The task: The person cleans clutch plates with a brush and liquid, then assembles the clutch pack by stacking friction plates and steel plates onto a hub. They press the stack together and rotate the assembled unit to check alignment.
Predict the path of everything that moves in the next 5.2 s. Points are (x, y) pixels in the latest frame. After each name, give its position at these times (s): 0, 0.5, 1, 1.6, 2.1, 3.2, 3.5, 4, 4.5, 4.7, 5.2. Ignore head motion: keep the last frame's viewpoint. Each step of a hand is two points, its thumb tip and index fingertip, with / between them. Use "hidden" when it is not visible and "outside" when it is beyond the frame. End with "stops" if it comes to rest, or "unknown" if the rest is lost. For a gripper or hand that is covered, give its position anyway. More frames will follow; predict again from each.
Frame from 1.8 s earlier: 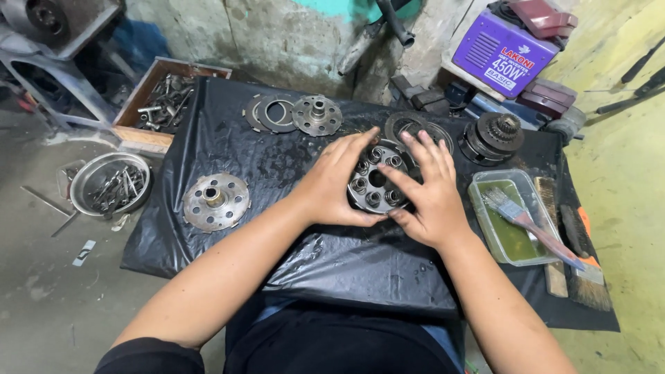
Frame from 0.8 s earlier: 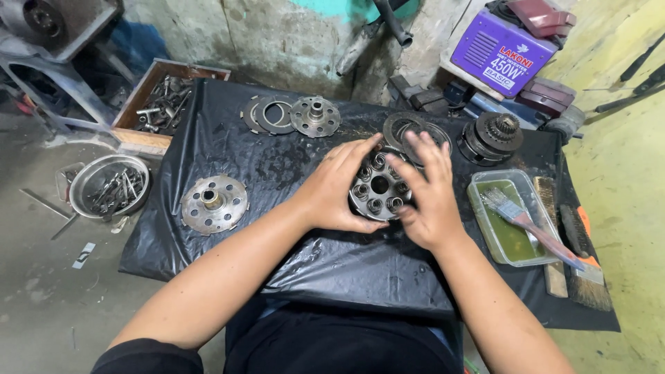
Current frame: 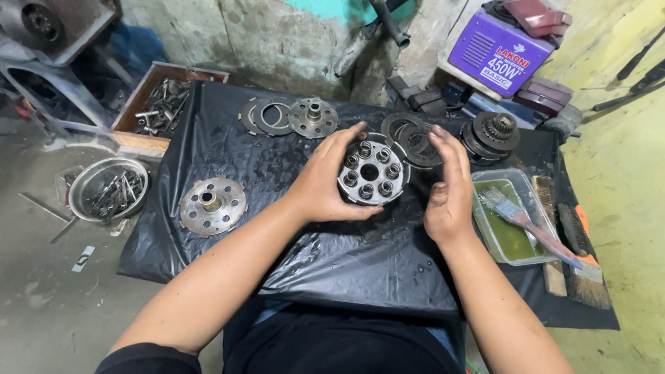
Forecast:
round clutch housing with coil springs: (372, 170) (358, 154) (360, 158) (361, 159) (362, 159) (371, 171) (372, 175) (356, 154) (357, 154) (359, 157) (361, 162)
steel clutch plate with inner teeth: (422, 148) (422, 148) (422, 148) (414, 155) (418, 145) (395, 156) (384, 163) (439, 142) (442, 151) (438, 150) (432, 156)
left hand: (377, 213)/(364, 125) (370, 194)/(342, 109) (373, 198)/(346, 111) (372, 199)/(347, 111) (372, 200)/(348, 111) (375, 214)/(357, 119) (376, 215)/(360, 119) (371, 188)/(333, 109) (369, 195)/(333, 107) (371, 199)/(339, 108) (371, 202)/(343, 111)
right hand: (441, 189)/(430, 136) (430, 166)/(429, 140) (414, 172)/(419, 156) (408, 176)/(421, 166) (434, 158)/(437, 141) (436, 153)/(430, 144) (428, 156)/(422, 147) (483, 143)/(479, 137) (465, 128)/(462, 126) (458, 130)/(462, 126) (413, 131)/(423, 121)

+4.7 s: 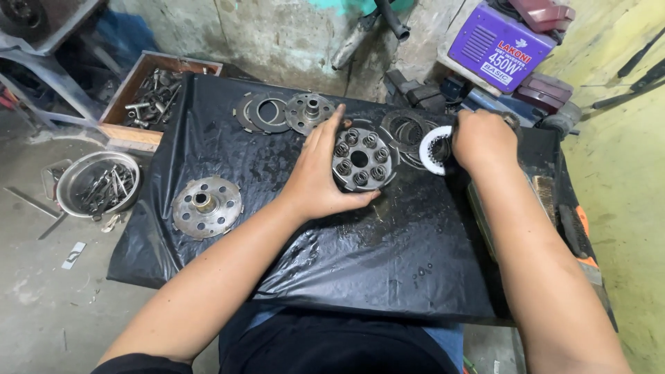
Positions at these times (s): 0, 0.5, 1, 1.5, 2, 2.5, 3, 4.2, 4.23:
steel clutch plate with inner teeth: (403, 129) (403, 129) (403, 129) (401, 127) (401, 127) (403, 123) (409, 111) (440, 113) (443, 113)
right hand: (461, 129)/(466, 124) (416, 129)/(426, 119) (412, 120)/(426, 115) (409, 119)/(414, 109) (405, 125)/(413, 110) (409, 119)/(419, 107) (427, 105)/(427, 94) (462, 99)/(457, 92) (459, 99)/(454, 93)

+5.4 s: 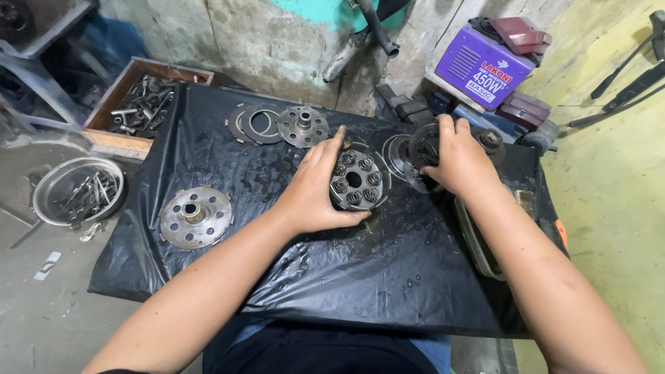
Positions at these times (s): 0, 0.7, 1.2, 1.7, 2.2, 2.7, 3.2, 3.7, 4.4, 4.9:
round clutch housing with coil springs: (357, 179) (357, 179) (357, 180) (357, 180) (357, 180) (359, 179) (358, 176) (358, 175) (349, 164) (302, 129)
steel clutch plate with inner teeth: (435, 150) (432, 153) (433, 158) (433, 161) (438, 163) (459, 141) (450, 143) (416, 158) (447, 147) (444, 148)
left hand: (363, 220)/(342, 127) (363, 220)/(342, 128) (364, 221)/(344, 129) (365, 221)/(344, 128) (364, 223)/(343, 128) (362, 219)/(343, 126) (363, 219)/(340, 123) (364, 217)/(340, 122) (358, 205)/(328, 113) (321, 172)/(269, 77)
right hand: (427, 172)/(443, 122) (430, 143)/(432, 128) (435, 157)/(438, 132) (427, 175)/(443, 130) (441, 161)/(446, 138) (486, 123)/(483, 119) (501, 125)/(469, 118) (409, 179)/(389, 170) (465, 145)/(476, 122) (461, 146)/(470, 122)

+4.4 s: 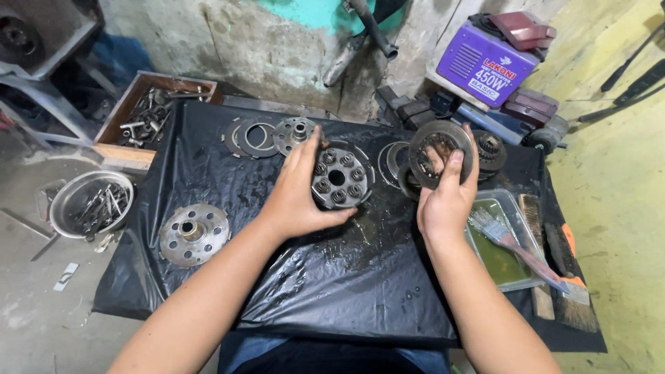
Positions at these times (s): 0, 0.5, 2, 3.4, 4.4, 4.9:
round clutch housing with coil springs: (340, 177) (294, 144) (240, 177) stops
steel clutch plate with inner teeth: (441, 155) (438, 156) (419, 163) (405, 157) (408, 139) (400, 154)
left hand: (350, 218)/(316, 126) (311, 186)/(254, 94) (265, 202)/(228, 132) (377, 170)/(375, 162) (335, 133)/(362, 136) (329, 129)/(346, 162)
right hand: (458, 152)/(469, 128) (455, 153)/(464, 128) (449, 149)/(445, 140) (442, 153)/(421, 147) (423, 162)/(412, 146) (412, 168)/(406, 149)

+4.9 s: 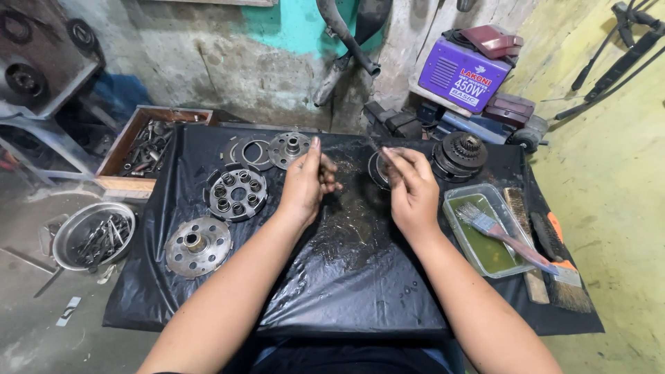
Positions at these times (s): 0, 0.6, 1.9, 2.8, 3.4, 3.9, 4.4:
steel clutch plate with inner teeth: (381, 154) (350, 160) (372, 181) (381, 152) (240, 182) (230, 195) (212, 198)
left hand: (316, 138)/(335, 167) (330, 146)/(333, 144) (328, 145)/(342, 153) (352, 179)/(355, 167) (370, 196)/(369, 187) (379, 198)/(378, 193) (382, 208)/(383, 203)
right hand: (393, 166)/(386, 149) (388, 172)/(399, 138) (401, 160)/(390, 176) (408, 153)/(397, 157) (253, 156)/(247, 154) (243, 163)/(239, 161) (202, 214)/(199, 182)

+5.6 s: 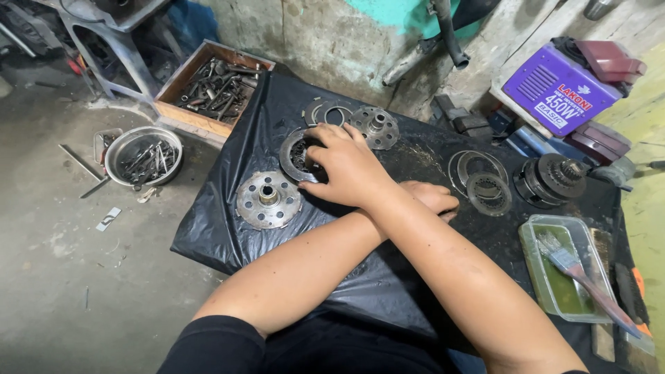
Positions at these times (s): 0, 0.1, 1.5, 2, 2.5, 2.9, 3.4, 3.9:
round clutch housing with coil springs: (311, 158) (311, 158) (315, 157) (317, 152) (408, 135) (446, 177) (445, 184) (440, 184)
steel clutch plate with inner teeth: (310, 157) (309, 157) (312, 155) (313, 149) (411, 131) (453, 175) (455, 183) (450, 183)
left hand: (454, 218)/(452, 211) (453, 219)/(451, 214) (459, 196)/(459, 190) (460, 199)/(460, 192) (433, 149)/(454, 158) (418, 136)/(464, 150) (415, 140)/(467, 159) (405, 137)/(459, 158)
right hand: (306, 187)/(312, 166) (306, 187)/(311, 166) (301, 190)/(304, 117) (305, 186)/(308, 107) (391, 181)/(414, 62) (441, 217)/(470, 119) (443, 223)/(473, 133) (442, 224)/(455, 189)

